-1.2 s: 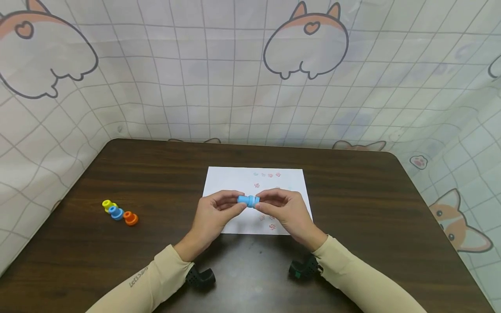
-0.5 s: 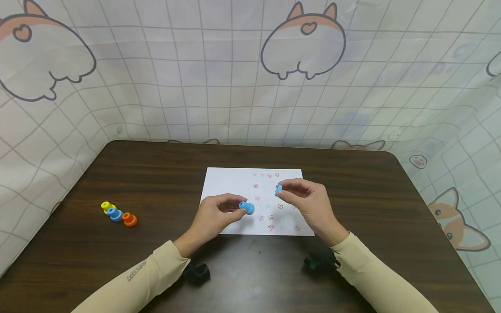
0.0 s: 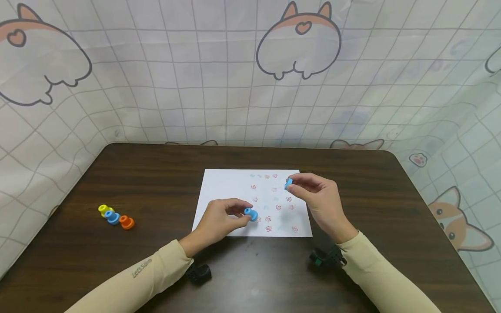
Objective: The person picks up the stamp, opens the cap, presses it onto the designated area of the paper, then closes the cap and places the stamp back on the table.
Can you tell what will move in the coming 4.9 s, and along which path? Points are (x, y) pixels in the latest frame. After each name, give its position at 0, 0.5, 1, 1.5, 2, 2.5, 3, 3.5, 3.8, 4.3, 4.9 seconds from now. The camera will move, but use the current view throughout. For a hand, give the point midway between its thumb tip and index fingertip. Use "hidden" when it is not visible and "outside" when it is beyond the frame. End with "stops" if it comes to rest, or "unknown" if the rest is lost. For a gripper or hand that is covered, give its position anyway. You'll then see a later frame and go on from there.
light blue stamp: (250, 214) (255, 222) (257, 223) (259, 225) (258, 225) (258, 224) (258, 224) (256, 215) (248, 205) (237, 195) (235, 200)
light blue stamp cap: (288, 183) (294, 180) (295, 179) (295, 179) (295, 179) (294, 181) (289, 184) (284, 184) (278, 184) (262, 191) (247, 201)
left hand: (251, 211) (255, 219) (258, 221) (259, 222) (259, 223) (258, 222) (259, 221) (257, 214) (250, 206) (239, 194) (236, 198)
right hand: (286, 183) (291, 180) (292, 180) (293, 180) (293, 179) (291, 180) (287, 184) (283, 183) (276, 184) (261, 191) (245, 200)

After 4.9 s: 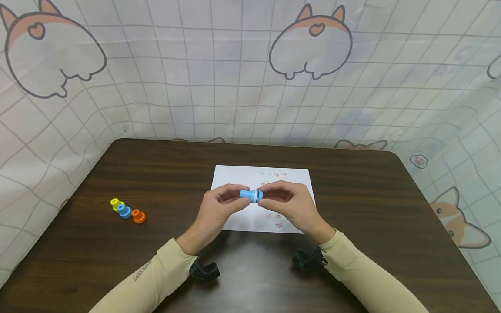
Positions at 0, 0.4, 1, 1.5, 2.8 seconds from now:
light blue stamp: (248, 196) (246, 197) (245, 199) (241, 199) (180, 218)
light blue stamp cap: (260, 197) (256, 198) (253, 200) (249, 201) (185, 222)
left hand: (249, 194) (247, 196) (246, 198) (242, 198) (185, 214)
right hand: (258, 195) (254, 197) (251, 199) (247, 199) (294, 196)

